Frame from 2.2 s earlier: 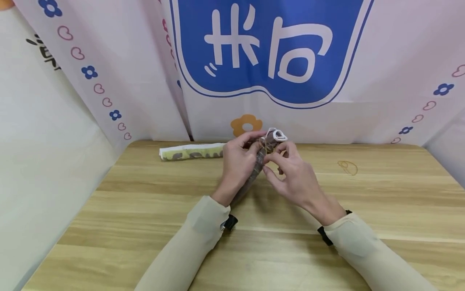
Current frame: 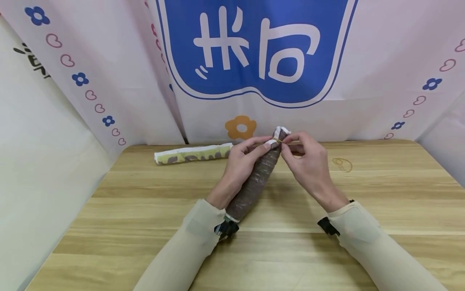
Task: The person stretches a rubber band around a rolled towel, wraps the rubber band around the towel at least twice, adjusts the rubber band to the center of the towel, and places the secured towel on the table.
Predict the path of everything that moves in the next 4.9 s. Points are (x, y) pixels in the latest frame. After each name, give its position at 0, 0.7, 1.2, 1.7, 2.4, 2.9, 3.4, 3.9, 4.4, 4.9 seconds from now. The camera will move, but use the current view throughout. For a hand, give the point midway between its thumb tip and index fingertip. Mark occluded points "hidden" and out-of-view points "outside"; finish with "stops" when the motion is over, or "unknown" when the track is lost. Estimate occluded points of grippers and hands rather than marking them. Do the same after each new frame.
yellow rubber band: (279, 141) (279, 139) (275, 142) (271, 147) (272, 149) (275, 150) (275, 152) (273, 150) (272, 151) (274, 153)
right hand: (277, 144) (277, 141) (273, 143) (269, 149) (270, 153) (273, 153) (277, 155) (273, 150) (273, 152) (276, 158)

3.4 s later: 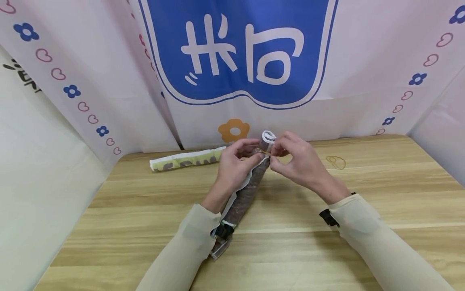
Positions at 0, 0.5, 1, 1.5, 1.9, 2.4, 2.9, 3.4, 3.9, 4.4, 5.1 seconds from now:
brown rolled towel: (246, 196) (245, 196) (244, 196) (242, 196) (239, 195) (238, 193) (242, 195) (243, 194) (252, 190) (255, 210) (254, 207)
yellow rubber band: (267, 154) (264, 151) (263, 153) (265, 155) (261, 153) (254, 154) (264, 151) (265, 149) (273, 142) (259, 159) (252, 156)
left hand: (254, 147) (254, 147) (256, 149) (255, 148) (247, 145) (242, 143) (252, 145) (256, 148) (257, 146) (251, 150) (240, 147)
right hand: (268, 156) (264, 151) (264, 154) (267, 160) (261, 159) (253, 166) (258, 158) (260, 154) (266, 150) (253, 166) (247, 169)

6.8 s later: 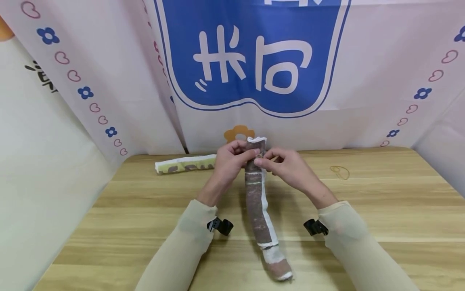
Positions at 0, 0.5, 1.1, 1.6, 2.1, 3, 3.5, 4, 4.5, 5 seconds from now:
brown rolled towel: (257, 206) (261, 206) (263, 205) (272, 204) (273, 204) (279, 206) (279, 201) (274, 203) (278, 205) (280, 204)
yellow rubber band: (260, 155) (261, 158) (257, 158) (263, 155) (263, 158) (265, 160) (270, 154) (266, 158) (262, 163) (262, 158)
right hand: (252, 164) (253, 163) (252, 164) (254, 163) (257, 165) (256, 168) (263, 161) (261, 163) (260, 168) (257, 164)

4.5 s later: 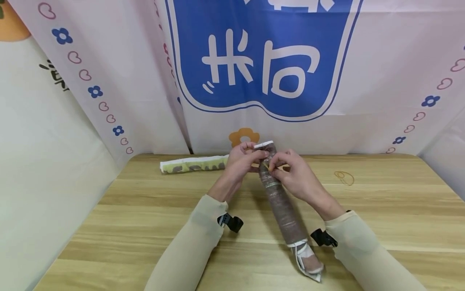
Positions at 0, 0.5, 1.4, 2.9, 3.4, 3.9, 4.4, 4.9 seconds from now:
brown rolled towel: (282, 209) (284, 207) (266, 205) (279, 204) (285, 207) (289, 205) (288, 200) (291, 205)
yellow rubber band: (267, 166) (267, 161) (266, 159) (268, 160) (272, 160) (268, 160) (270, 157) (268, 161)
right hand: (265, 171) (261, 167) (261, 166) (265, 165) (264, 165) (265, 165) (266, 162) (264, 166)

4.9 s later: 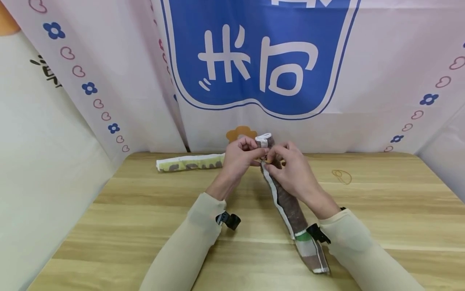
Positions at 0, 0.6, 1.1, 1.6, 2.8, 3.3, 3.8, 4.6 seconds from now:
brown rolled towel: (288, 204) (289, 204) (264, 204) (273, 204) (277, 199) (280, 198) (281, 195) (280, 194)

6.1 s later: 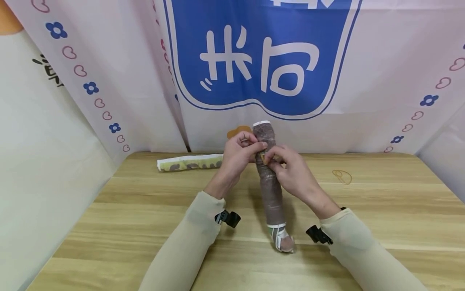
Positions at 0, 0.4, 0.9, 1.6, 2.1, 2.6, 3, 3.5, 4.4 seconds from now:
brown rolled towel: (272, 189) (273, 188) (273, 189) (277, 181) (263, 184) (266, 184) (267, 185) (273, 185) (280, 182)
yellow rubber band: (264, 158) (269, 154) (263, 160) (270, 149) (268, 155) (262, 157) (265, 155) (271, 152) (272, 152)

